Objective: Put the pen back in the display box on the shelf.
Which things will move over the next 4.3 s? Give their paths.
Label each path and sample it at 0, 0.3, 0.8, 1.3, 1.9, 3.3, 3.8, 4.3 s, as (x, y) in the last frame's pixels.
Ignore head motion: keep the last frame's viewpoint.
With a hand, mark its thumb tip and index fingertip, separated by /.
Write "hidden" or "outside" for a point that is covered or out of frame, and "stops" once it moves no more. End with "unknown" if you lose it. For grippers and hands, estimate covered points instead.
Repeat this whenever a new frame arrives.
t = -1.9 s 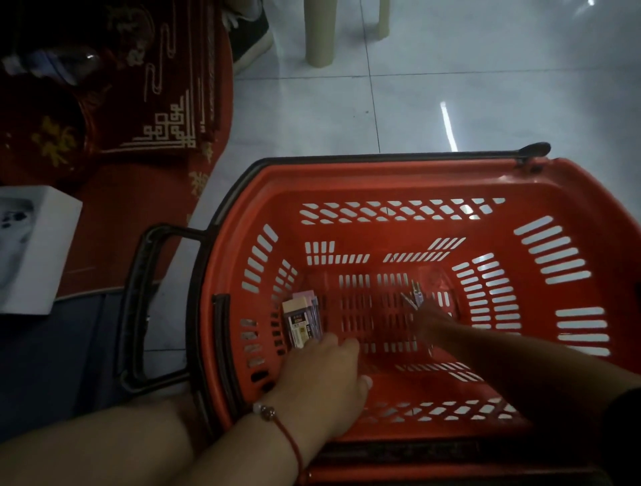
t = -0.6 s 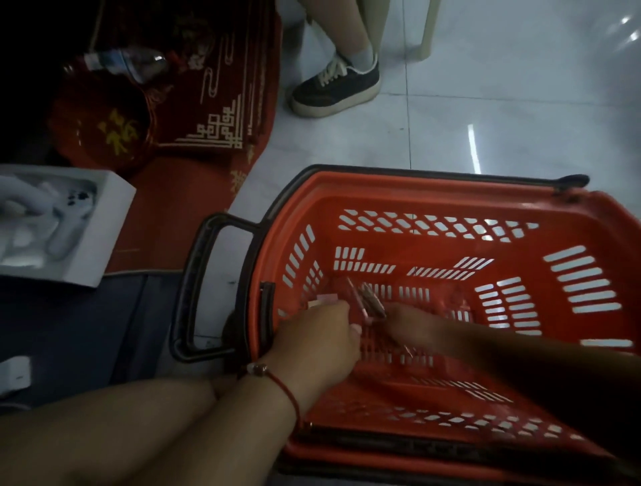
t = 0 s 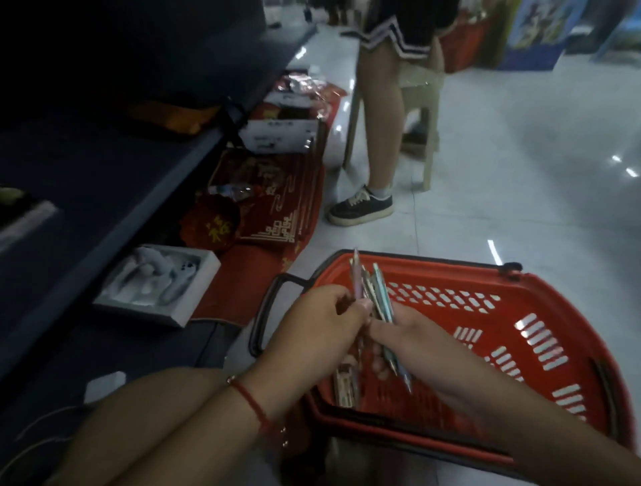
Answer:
light blue pen: (390, 321) (277, 308) outside outside outside outside outside outside
pink pen: (358, 299) (174, 290) hidden hidden hidden outside outside outside
green pen: (379, 319) (256, 313) outside outside outside outside outside outside
green pen: (374, 319) (247, 313) outside outside outside outside outside outside
left hand: (371, 295)/(360, 322) (152, 297)/(185, 261) outside outside outside outside outside outside
right hand: (357, 312)/(351, 320) (220, 293)/(206, 304) outside outside outside outside outside outside

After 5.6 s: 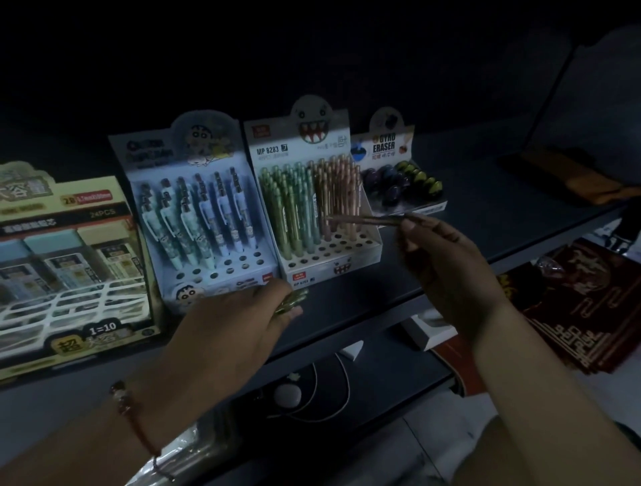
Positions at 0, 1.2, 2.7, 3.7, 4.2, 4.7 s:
pink pen: (373, 219) (342, 211) (329, 208) stops
green pen: (288, 300) (301, 305) (269, 288) (337, 244) (334, 223) (307, 225)
green pen: (285, 307) (301, 314) (268, 295) (268, 282) (273, 289) (275, 290)
left hand: (303, 307)/(288, 294) (311, 317)/(301, 303) (289, 294)/(285, 285) (278, 288)/(267, 286) (281, 296)/(285, 276) (282, 295)/(288, 276)
right hand: (405, 226)/(398, 217) (348, 185)/(347, 179) (290, 286)/(281, 276) (384, 219)/(380, 217) (362, 209)/(356, 193) (317, 206)/(316, 205)

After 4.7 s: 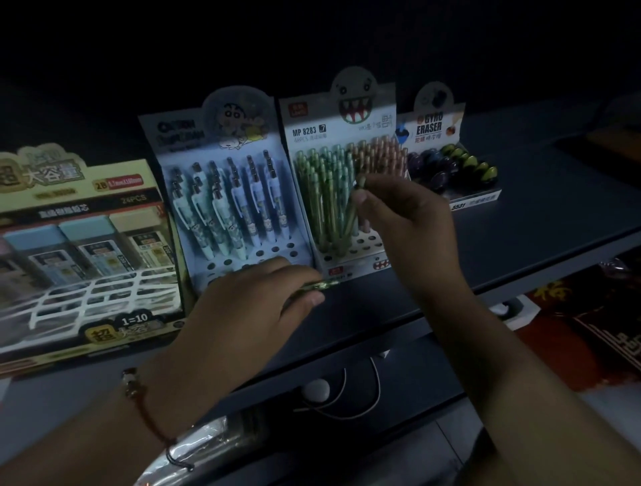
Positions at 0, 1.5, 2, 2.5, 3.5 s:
green pen: (351, 215) (335, 215) (335, 215) (335, 215) hidden
green pen: (312, 288) (318, 287) (358, 261) (378, 225) (326, 223)
left hand: (321, 293)/(326, 272) (329, 299)/(323, 285) (329, 297)/(336, 260) (339, 341)/(328, 263) (337, 338)/(322, 275)
right hand: (361, 194)/(358, 193) (337, 305)/(325, 283) (387, 253)/(379, 240) (408, 204)/(406, 188) (324, 198)/(328, 184)

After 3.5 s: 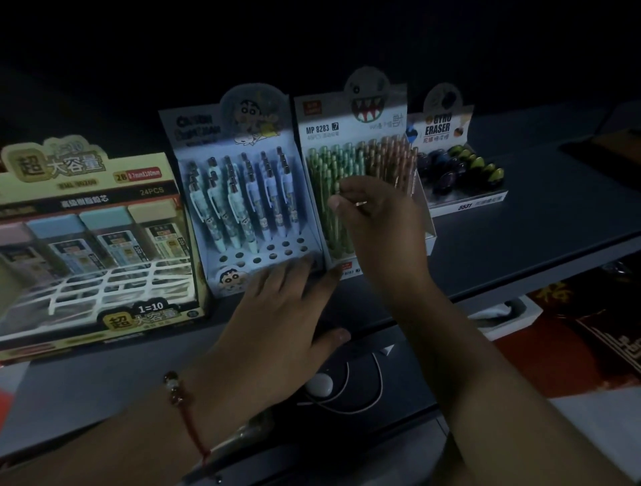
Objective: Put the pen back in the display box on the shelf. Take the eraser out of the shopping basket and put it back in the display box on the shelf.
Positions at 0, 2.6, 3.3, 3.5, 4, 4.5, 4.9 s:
left hand: (347, 331)/(333, 270) outside outside outside outside outside outside/(291, 375)
right hand: (337, 194)/(341, 181) outside outside outside outside outside (431, 344)/(434, 292)

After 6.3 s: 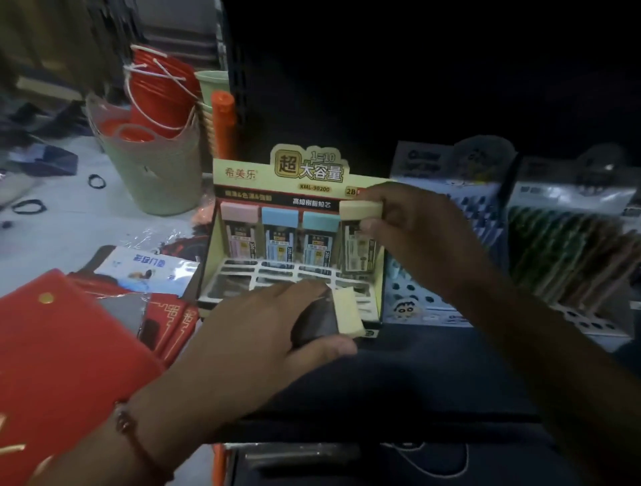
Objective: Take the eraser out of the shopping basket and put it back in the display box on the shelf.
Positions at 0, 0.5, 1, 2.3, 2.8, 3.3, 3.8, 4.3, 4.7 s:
yellow-capped eraser case: (359, 238) (363, 249) (363, 255) (364, 250) stops
yellow-capped eraser case: (327, 317) (343, 329) (315, 322) (381, 249) (370, 256) (364, 260) (356, 263) (359, 267) hidden
yellow-capped eraser case: (332, 323) (348, 335) (321, 330) (336, 329) (335, 339) (340, 343) (341, 345) (332, 334) (328, 298)
left hand: (358, 351)/(340, 277) (376, 361)/(353, 302) (341, 346)/(327, 316) (364, 351)/(343, 286) (362, 365)/(344, 299) (369, 368)/(348, 304) (369, 371)/(350, 302) (361, 362)/(346, 289) (326, 297)/(343, 312)
right hand: (366, 221)/(354, 199) (369, 236)/(359, 212) (366, 242)/(347, 216) (386, 224)/(382, 199) (368, 230)/(363, 205) (361, 233)/(351, 210) (364, 253)/(350, 219) (370, 252)/(333, 220) (330, 302)/(320, 288)

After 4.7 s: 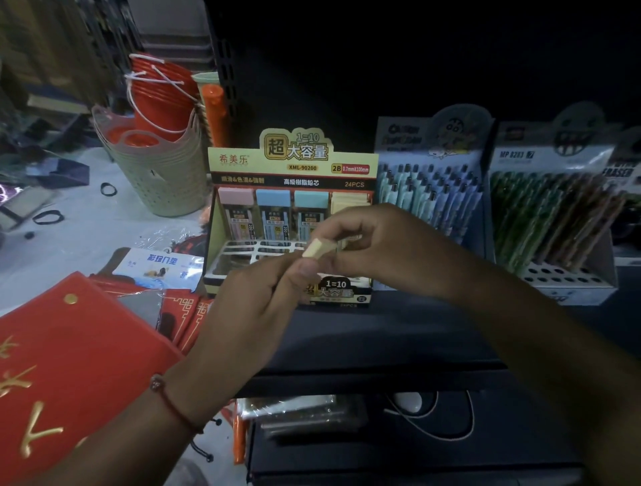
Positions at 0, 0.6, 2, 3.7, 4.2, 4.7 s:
yellow-capped eraser case: (314, 259) (350, 233) (346, 243) hidden hidden hidden
left hand: (309, 254)/(327, 270) (314, 273)/(319, 251) (331, 316)/(329, 283) outside outside outside
right hand: (316, 263)/(307, 251) (366, 202)/(355, 192) (360, 220)/(354, 209) outside unknown

